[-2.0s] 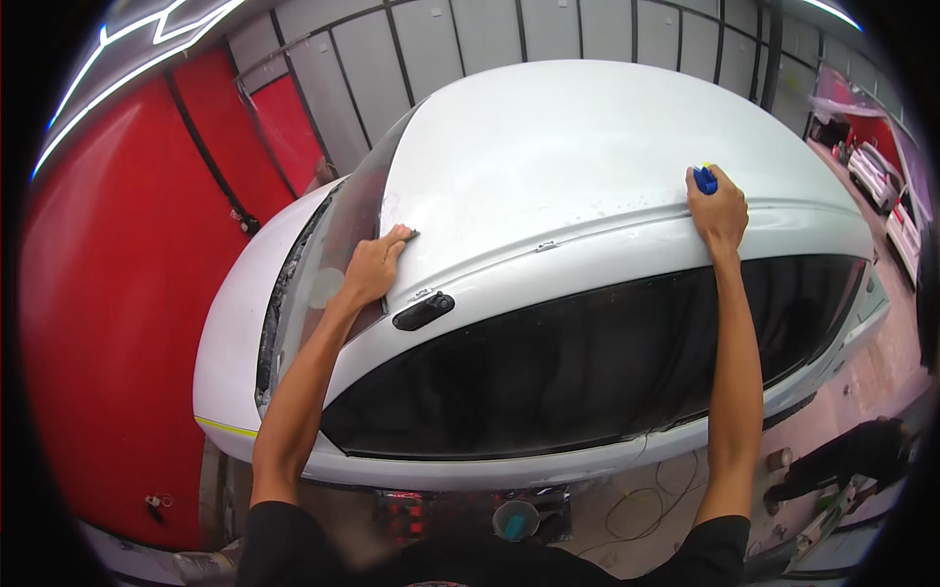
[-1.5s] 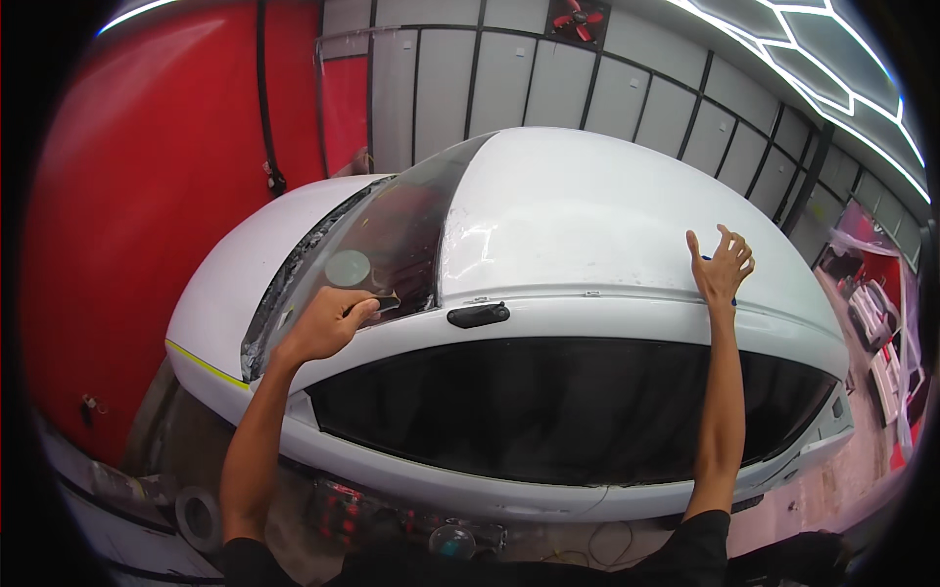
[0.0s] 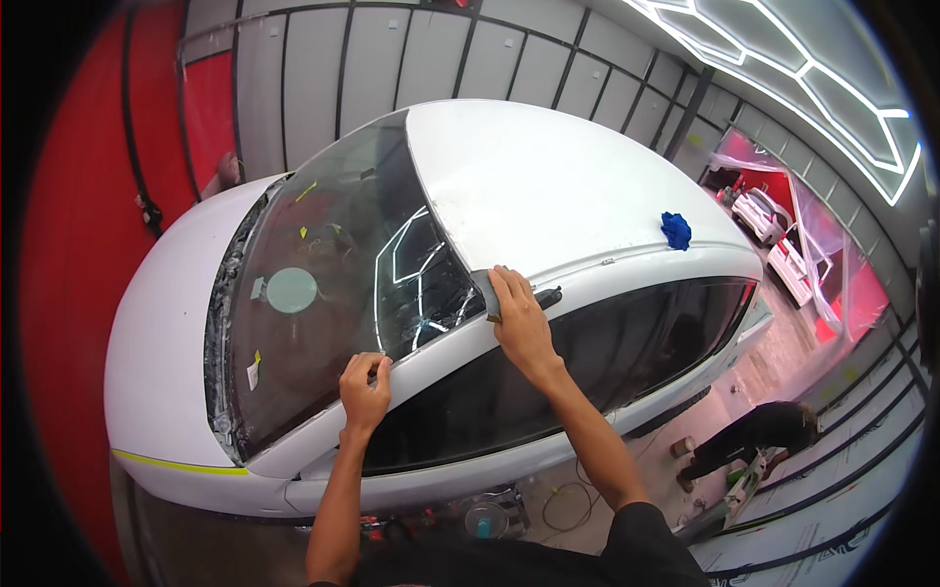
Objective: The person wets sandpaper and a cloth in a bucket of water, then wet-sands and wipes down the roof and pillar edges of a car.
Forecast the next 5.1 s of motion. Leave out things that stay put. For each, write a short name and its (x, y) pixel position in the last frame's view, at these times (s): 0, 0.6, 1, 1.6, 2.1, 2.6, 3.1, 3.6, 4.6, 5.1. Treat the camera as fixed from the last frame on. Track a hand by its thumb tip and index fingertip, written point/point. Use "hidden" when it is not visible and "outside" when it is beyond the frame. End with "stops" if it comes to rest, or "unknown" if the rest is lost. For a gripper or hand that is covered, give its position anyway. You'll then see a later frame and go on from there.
folded gray sandpaper: (486, 293) (469, 306) (484, 299) (490, 303) (376, 375) (461, 292) (486, 274) (474, 308) (479, 301) (498, 266)
left hand: (385, 362)/(384, 365) (366, 380)/(364, 382) (356, 397)/(356, 399) (358, 403)/(358, 404) (370, 336)/(389, 318) (454, 287)/(458, 288) (468, 283)/(492, 268) (451, 306)/(485, 295) (456, 299)/(486, 289) (477, 267)/(503, 255)
right hand: (501, 318)/(493, 281) (477, 335)/(480, 292) (491, 322)/(488, 283) (498, 328)/(495, 289) (379, 387)/(382, 333) (586, 257)/(586, 259) (593, 238)/(591, 235) (599, 247)/(598, 251) (598, 246)/(597, 258) (593, 236)/(594, 249)

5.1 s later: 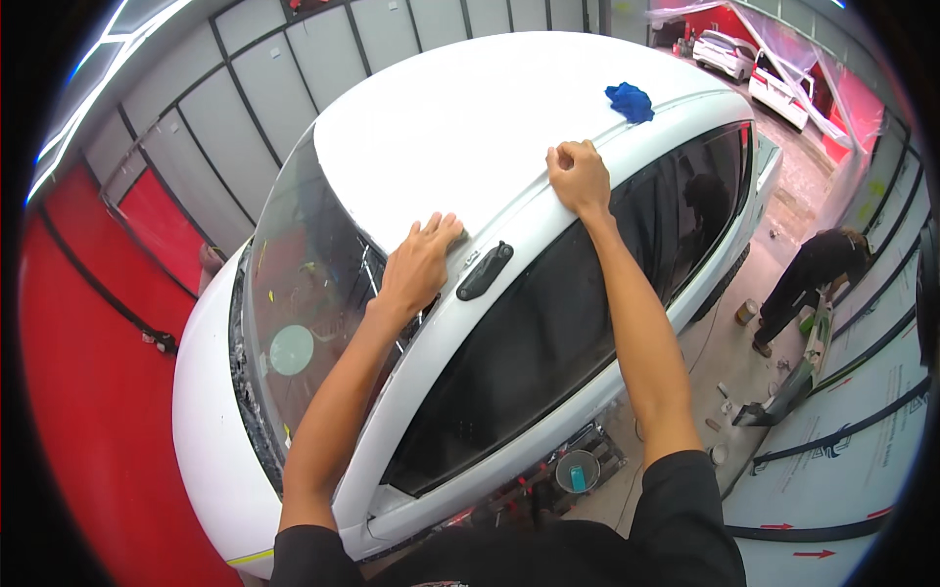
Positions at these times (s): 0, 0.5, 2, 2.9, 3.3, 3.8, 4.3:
folded gray sandpaper: (457, 238) (468, 270) (472, 265) (426, 255) (419, 255) (404, 244) (394, 238)
left hand: (435, 250)/(457, 223) (448, 274)/(469, 254) (453, 275)/(467, 253) (415, 268)/(419, 259) (412, 275)/(412, 264) (403, 249)/(396, 242) (390, 246)/(390, 245)

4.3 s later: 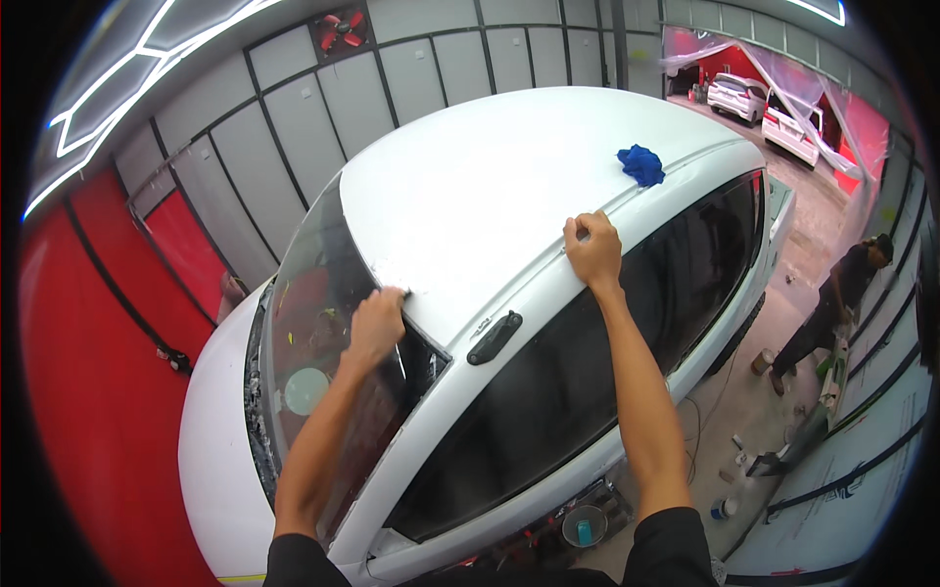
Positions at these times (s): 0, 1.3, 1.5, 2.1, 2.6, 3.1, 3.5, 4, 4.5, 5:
folded gray sandpaper: (404, 295) (376, 274) (371, 283) (383, 286) (373, 268) (397, 271) (411, 283) (383, 257) (428, 276) (426, 262)
left hand: (399, 302)/(399, 301) (372, 276)/(370, 270) (365, 287)/(364, 281) (377, 283)/(375, 275) (366, 272)/(364, 263) (391, 274)/(388, 267) (406, 285)/(406, 271) (378, 261)/(376, 258) (422, 281)/(426, 272) (420, 268)/(422, 262)

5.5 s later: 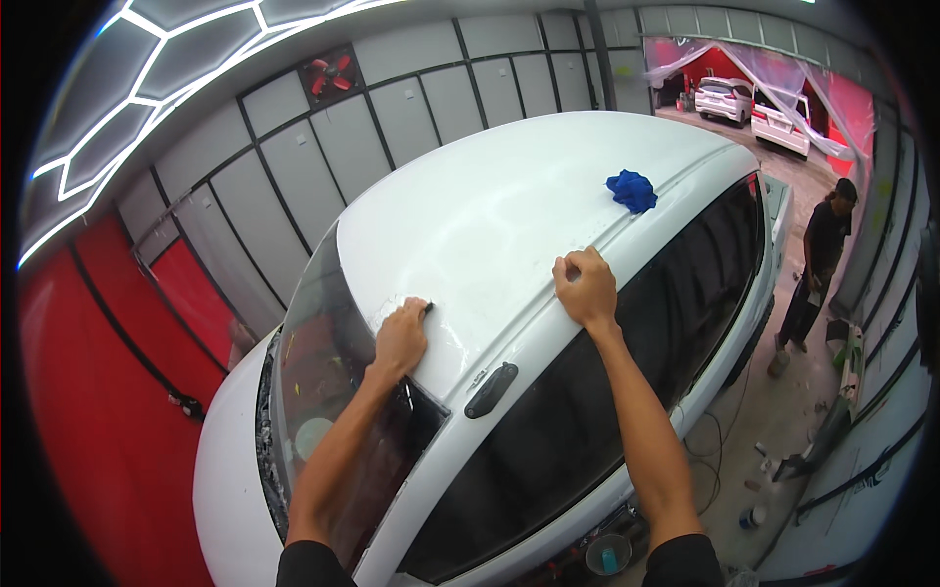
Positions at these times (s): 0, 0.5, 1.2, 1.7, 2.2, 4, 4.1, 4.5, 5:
folded gray sandpaper: (427, 308) (459, 341) (448, 344) (472, 355) hidden (450, 374) (456, 373) (465, 386) (459, 370)
left hand: (421, 314)/(425, 306) (443, 347)/(448, 335) (431, 351)/(444, 335) (449, 366)/(469, 349) (428, 393)/(448, 379) (424, 381)/(446, 366) (431, 379)/(452, 363) (443, 390)/(462, 372) (440, 390)/(458, 372)

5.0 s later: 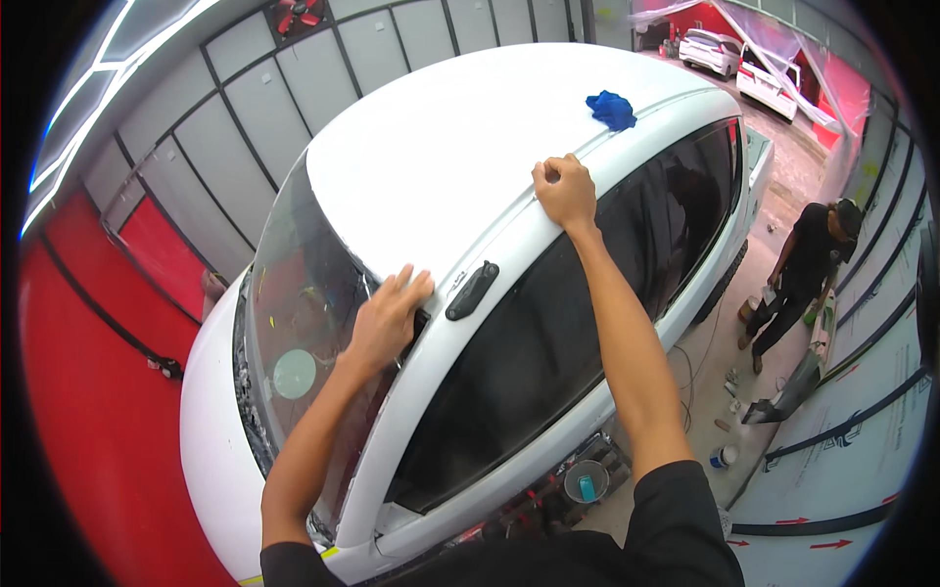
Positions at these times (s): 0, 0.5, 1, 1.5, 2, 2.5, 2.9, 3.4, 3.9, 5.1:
folded gray sandpaper: (433, 278) (427, 263) (398, 277) (387, 253) (382, 268) (369, 254) (384, 262) (411, 277) (367, 245) (383, 260)
left hand: (414, 298)/(432, 279) (405, 271)/(423, 250) (386, 271)/(394, 253) (383, 263)/(385, 251) (370, 269)/(376, 258) (369, 265)/(371, 262) (379, 272)/(378, 273) (401, 277)/(398, 273) (371, 255)/(369, 252) (377, 258)/(374, 249)
right hand: (537, 169)/(542, 183) (529, 168)/(530, 183) (519, 164)/(521, 180) (524, 165)/(527, 181) (520, 166)/(521, 178) (534, 163)/(539, 179) (537, 167)/(542, 182) (541, 166)/(546, 182) (530, 167)/(536, 182) (522, 168)/(526, 184)

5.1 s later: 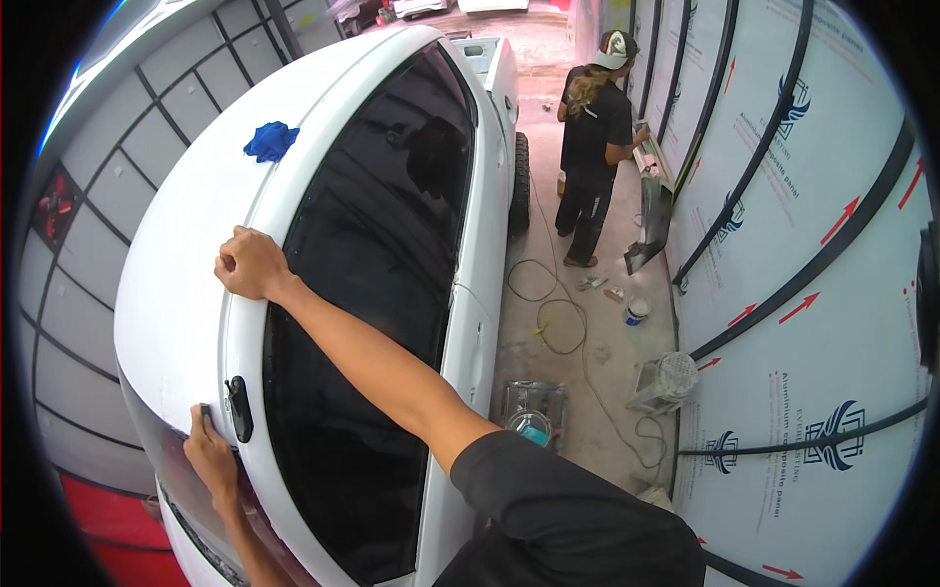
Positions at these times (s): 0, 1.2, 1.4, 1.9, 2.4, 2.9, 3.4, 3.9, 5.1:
folded gray sandpaper: (204, 412) (207, 404) (185, 407) (197, 415) (206, 404) (178, 402) (210, 390) (180, 400) (211, 374)
left hand: (198, 416)/(193, 408) (206, 416)/(202, 409) (181, 418)/(182, 413) (205, 420)/(205, 415) (200, 416)/(197, 412) (186, 408)/(184, 403) (196, 397)/(192, 391) (188, 401)/(183, 396) (199, 384)/(198, 380)
right hand: (226, 263)/(238, 273) (232, 254)/(245, 263) (230, 256)/(240, 262) (243, 248)/(255, 253) (240, 251)/(253, 256) (232, 252)/(246, 258) (229, 255)/(242, 264) (229, 255)/(242, 264) (242, 252)/(255, 259)

